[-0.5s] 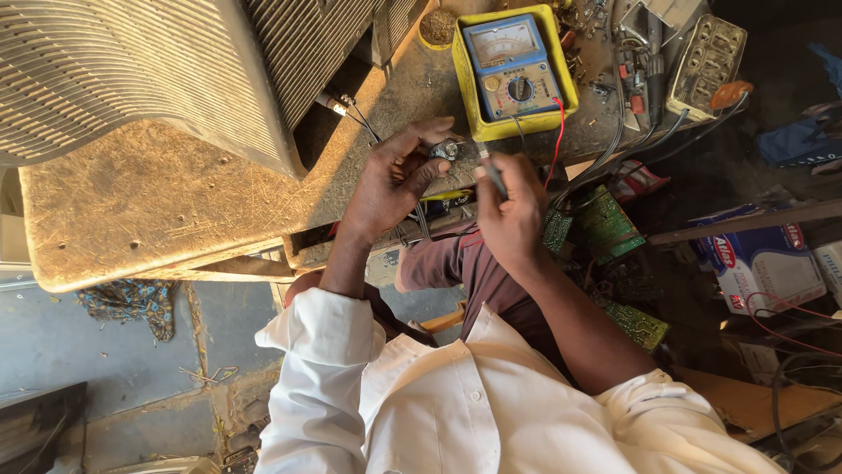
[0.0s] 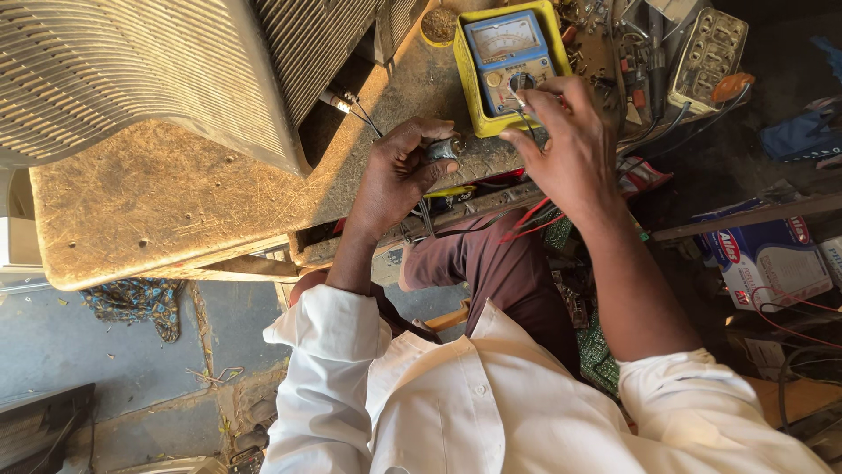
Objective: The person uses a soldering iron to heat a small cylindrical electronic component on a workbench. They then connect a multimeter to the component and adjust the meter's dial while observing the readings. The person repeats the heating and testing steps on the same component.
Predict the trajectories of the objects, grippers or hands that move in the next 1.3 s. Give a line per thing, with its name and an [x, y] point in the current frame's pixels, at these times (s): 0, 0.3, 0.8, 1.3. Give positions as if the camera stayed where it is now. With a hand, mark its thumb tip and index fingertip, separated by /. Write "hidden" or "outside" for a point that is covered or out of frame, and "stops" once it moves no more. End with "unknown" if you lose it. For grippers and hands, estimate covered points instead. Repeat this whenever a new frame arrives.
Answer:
blue analog multimeter in yellow case with leads: [512, 68] [510, 69] [556, 24] hidden
small metal blade tool with grey handle: [525, 103] [525, 109] [620, 66] hidden
right hand: [513, 130]/[533, 97] [527, 127]/[540, 108] [600, 81]/[627, 63] unknown

